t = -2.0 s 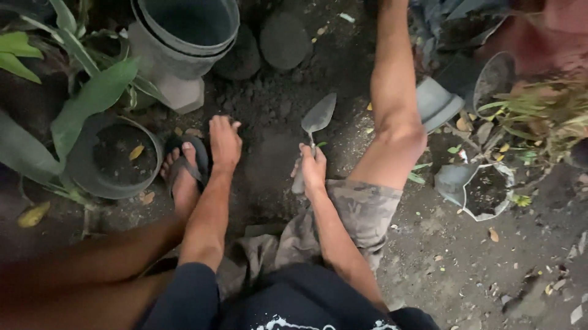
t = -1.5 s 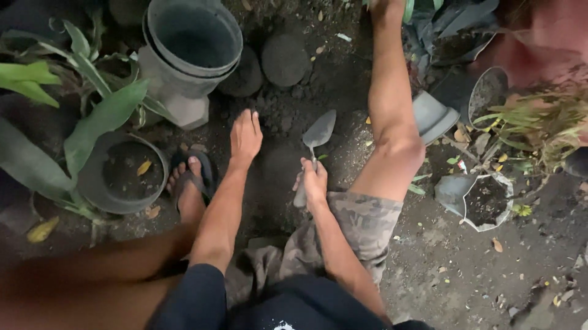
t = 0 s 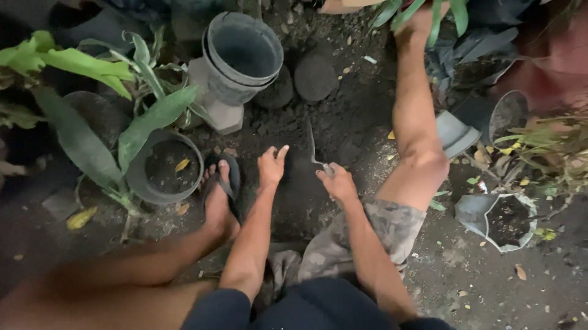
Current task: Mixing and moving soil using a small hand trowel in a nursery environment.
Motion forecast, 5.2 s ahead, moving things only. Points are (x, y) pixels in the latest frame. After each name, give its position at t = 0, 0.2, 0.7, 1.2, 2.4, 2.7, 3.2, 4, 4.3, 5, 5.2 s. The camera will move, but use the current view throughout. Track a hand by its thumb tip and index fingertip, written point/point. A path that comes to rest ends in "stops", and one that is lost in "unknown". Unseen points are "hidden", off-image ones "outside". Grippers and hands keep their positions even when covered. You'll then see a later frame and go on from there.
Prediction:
metal hand trowel: (312, 154) (317, 149) (338, 140) (352, 126) (349, 132) (323, 129) (279, 156) (280, 157) (304, 150) (297, 159) (347, 127)
dark soil clod: hidden hidden hidden hidden hidden (292, 136) (250, 152) (254, 164) (268, 153) (285, 156) (286, 157)
left hand: (287, 148)/(279, 155) (285, 144)/(277, 143) (264, 134)/(254, 122) (256, 146)/(255, 132) (303, 128)/(296, 120) (322, 130)/(307, 132) (267, 145)/(243, 144) (258, 157)/(239, 156) (276, 154)/(263, 148) (281, 159)/(279, 154) (278, 159)/(278, 154)
right hand: (318, 174)/(326, 170) (317, 170)/(324, 171) (334, 158)/(335, 164) (341, 140)/(359, 144) (334, 150)/(342, 146) (322, 141)/(319, 142) (289, 168)/(296, 170) (292, 169)/(298, 166) (313, 162)/(319, 166) (303, 177)/(307, 177) (332, 140)/(327, 149)

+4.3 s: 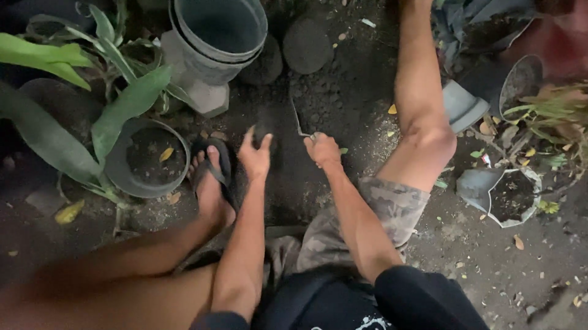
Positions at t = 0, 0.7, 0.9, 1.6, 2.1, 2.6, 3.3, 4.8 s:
metal hand trowel: (299, 127) (291, 139) (345, 108) (284, 143) (283, 148) (343, 133) (303, 147) (289, 155)
dark soil clod: (260, 134) (278, 135) (280, 136) (275, 137) hidden hidden hidden hidden
left hand: (269, 135)/(254, 128) (274, 137)/(272, 132) (272, 138)/(271, 133) (264, 141)/(270, 134) (262, 140)/(265, 132) (299, 137)/(273, 120) (283, 152)/(287, 124) (262, 146)/(269, 139)
right hand: (309, 141)/(315, 144) (298, 158)/(303, 158) (328, 123)/(323, 133) (292, 163)/(294, 174) (291, 165)/(295, 176) (339, 152)/(338, 164) (310, 163)/(312, 171) (302, 169)/(306, 174)

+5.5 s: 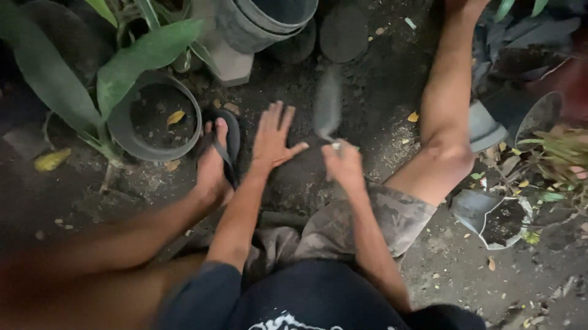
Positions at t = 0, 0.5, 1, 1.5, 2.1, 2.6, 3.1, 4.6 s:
metal hand trowel: (326, 128) (379, 132) (373, 136) (369, 129) (370, 128) (310, 131) (313, 127) (333, 112)
left hand: (307, 145)/(291, 106) (299, 114)/(290, 106) (302, 112)/(299, 86) (359, 120)/(375, 89) (355, 108)/(363, 98) (285, 132)/(281, 129) (291, 134)/(295, 128) (284, 128)/(285, 115)
right hand: (325, 150)/(329, 150) (365, 150)/(361, 155) (359, 148)/(354, 153) (356, 150)/(361, 150) (354, 148)/(361, 147) (314, 147)/(312, 150) (319, 143)/(320, 150) (328, 128)/(331, 131)

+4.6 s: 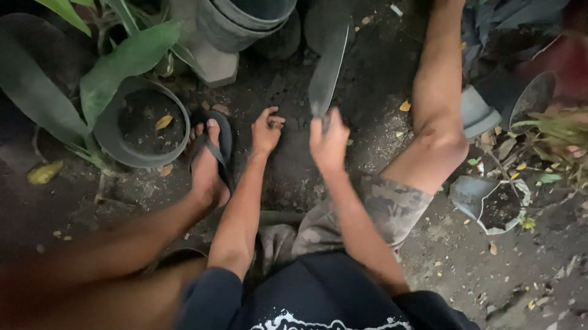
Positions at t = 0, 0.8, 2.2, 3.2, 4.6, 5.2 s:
metal hand trowel: (321, 103) (317, 119) (356, 109) (295, 135) (297, 130) (341, 126)
left hand: (277, 123)/(277, 111) (288, 128)/(285, 110) (343, 125)/(343, 109) (284, 129)/(282, 122) (271, 123)/(273, 112) (281, 115)/(280, 103)
right hand: (317, 119)/(321, 122) (323, 140)/(328, 141) (346, 127)/(352, 125) (305, 151)/(312, 146) (305, 148)/(309, 149) (339, 142)/(336, 146)

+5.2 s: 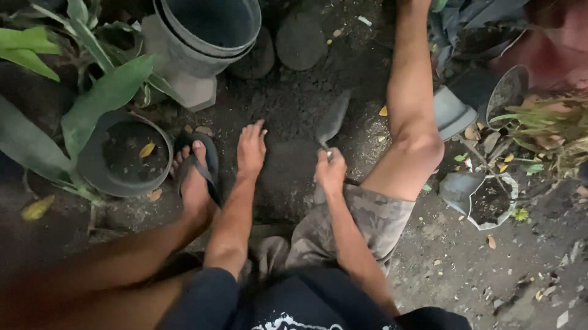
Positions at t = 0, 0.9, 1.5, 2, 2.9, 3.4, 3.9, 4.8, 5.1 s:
metal hand trowel: (324, 138) (295, 165) (325, 145) (354, 156) (284, 144) (283, 152) (287, 143) (325, 136) (289, 146)
left hand: (265, 132)/(263, 120) (271, 109)/(258, 95) (283, 111)/(273, 118) (345, 99)/(348, 78) (272, 151)/(271, 136) (266, 145)/(265, 139) (260, 149)/(248, 134) (287, 148)/(271, 139) (278, 156)/(273, 137)
right hand: (324, 154)/(321, 158) (300, 180)/(304, 187) (318, 157)/(318, 161) (341, 155)/(321, 166) (292, 160)/(295, 156) (293, 168)/(298, 168) (289, 158)/(297, 149) (323, 152)/(320, 154) (297, 160)/(300, 161)

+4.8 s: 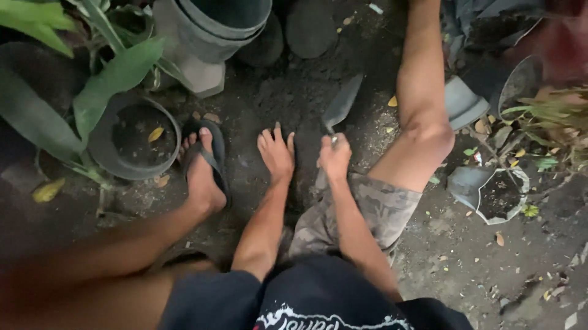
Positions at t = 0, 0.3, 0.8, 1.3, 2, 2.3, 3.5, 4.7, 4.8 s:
metal hand trowel: (332, 122) (295, 132) (289, 134) (287, 142) (293, 132) (297, 130) (327, 119) (342, 117) (337, 109)
left hand: (293, 134)/(277, 125) (284, 143)/(279, 123) (276, 146)/(274, 134) (278, 140)/(272, 125) (255, 119)/(253, 104) (271, 98)/(262, 80) (269, 89)/(267, 88) (277, 94)/(278, 88) (272, 94)/(272, 91)
right hand: (329, 138)/(326, 140) (303, 146)/(305, 148) (298, 151)/(306, 146) (297, 157)/(303, 154) (308, 146)/(314, 143) (311, 143)/(317, 141) (319, 131)/(325, 128) (338, 125)/(334, 130) (329, 120)/(328, 123)

